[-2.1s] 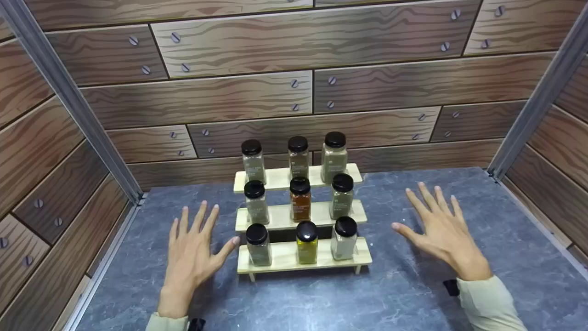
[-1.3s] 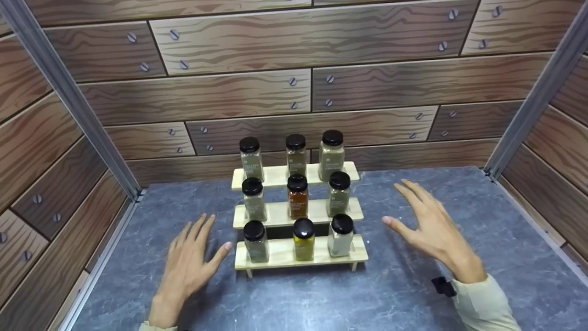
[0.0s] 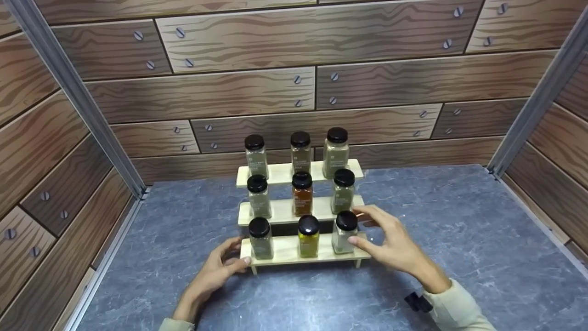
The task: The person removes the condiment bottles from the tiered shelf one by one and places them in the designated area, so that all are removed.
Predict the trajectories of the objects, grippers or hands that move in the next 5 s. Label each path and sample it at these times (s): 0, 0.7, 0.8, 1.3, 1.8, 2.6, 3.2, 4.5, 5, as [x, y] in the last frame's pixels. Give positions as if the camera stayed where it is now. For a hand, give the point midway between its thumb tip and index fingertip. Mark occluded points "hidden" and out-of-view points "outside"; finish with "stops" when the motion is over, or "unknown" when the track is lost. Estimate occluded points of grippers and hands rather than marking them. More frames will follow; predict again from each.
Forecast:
white spice bottle with black cap: [345, 234] [345, 233] [344, 233] [349, 227] [358, 213] [378, 197] [383, 195] [379, 206] [379, 208]
right hand: [356, 227] [352, 230] [352, 230] [357, 224] [366, 210] [388, 196] [391, 193] [388, 203] [387, 205]

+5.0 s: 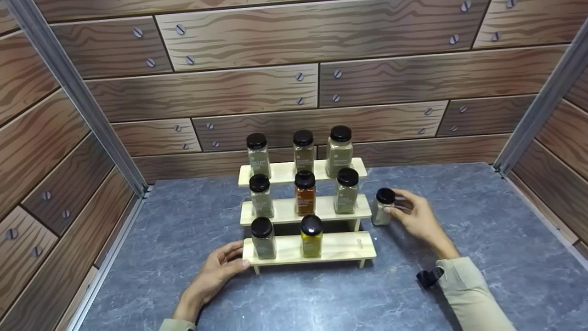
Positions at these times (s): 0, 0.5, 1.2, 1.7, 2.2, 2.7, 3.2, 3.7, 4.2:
yellow spice bottle with black cap: [311, 237] [311, 237] [311, 237] [311, 237] [311, 237] [311, 237] [312, 236] [312, 236] [326, 228]
right hand: [391, 204] [393, 202] [391, 192] [377, 201] [344, 215] [320, 228] [314, 231] [314, 231] [328, 226]

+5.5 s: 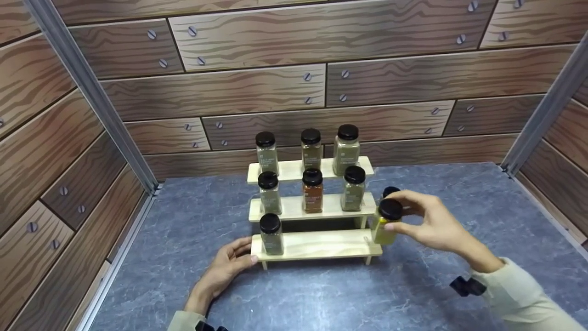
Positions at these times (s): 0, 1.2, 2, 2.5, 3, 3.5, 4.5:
yellow spice bottle with black cap: [387, 222] [415, 209] stops
right hand: [389, 219] [419, 206] [418, 203] [419, 203] [418, 190] [398, 194] [330, 219]

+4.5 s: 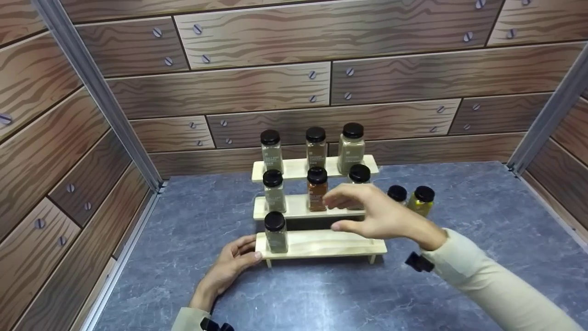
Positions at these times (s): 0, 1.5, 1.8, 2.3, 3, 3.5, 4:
dark gray-green spice bottle with black cap: [276, 234] [275, 233] [276, 233] [291, 230] [331, 224] [364, 216] [391, 205]
right hand: [335, 218] [281, 234] [282, 234] [296, 232] [334, 226] [366, 217] [393, 207]

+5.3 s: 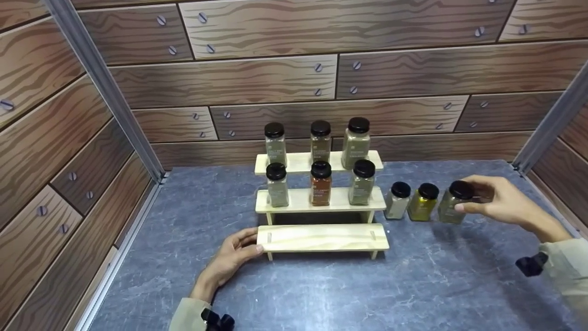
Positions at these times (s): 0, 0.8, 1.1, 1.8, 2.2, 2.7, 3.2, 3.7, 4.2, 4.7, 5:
green herb bottle with black cap: [361, 183] [361, 183] [361, 183] [361, 183] [361, 183] [361, 183] [361, 183] [361, 183] [361, 183] [366, 184] [373, 185]
right hand: [456, 201] [450, 199] [449, 201] [449, 203] [452, 188] [434, 176] [397, 180] [374, 183] [368, 184] [372, 185] [380, 185]

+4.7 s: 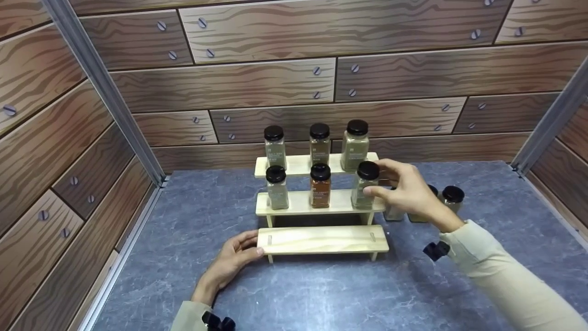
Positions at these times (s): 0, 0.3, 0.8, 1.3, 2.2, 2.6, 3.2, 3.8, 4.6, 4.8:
green herb bottle with black cap: [365, 186] [373, 186] [388, 189] [401, 194] [404, 208] [402, 215] [402, 220] stops
right hand: [371, 186] [379, 187] [394, 190] [406, 194] [410, 209] [408, 215] [407, 221] [407, 222] [410, 213] [407, 207]

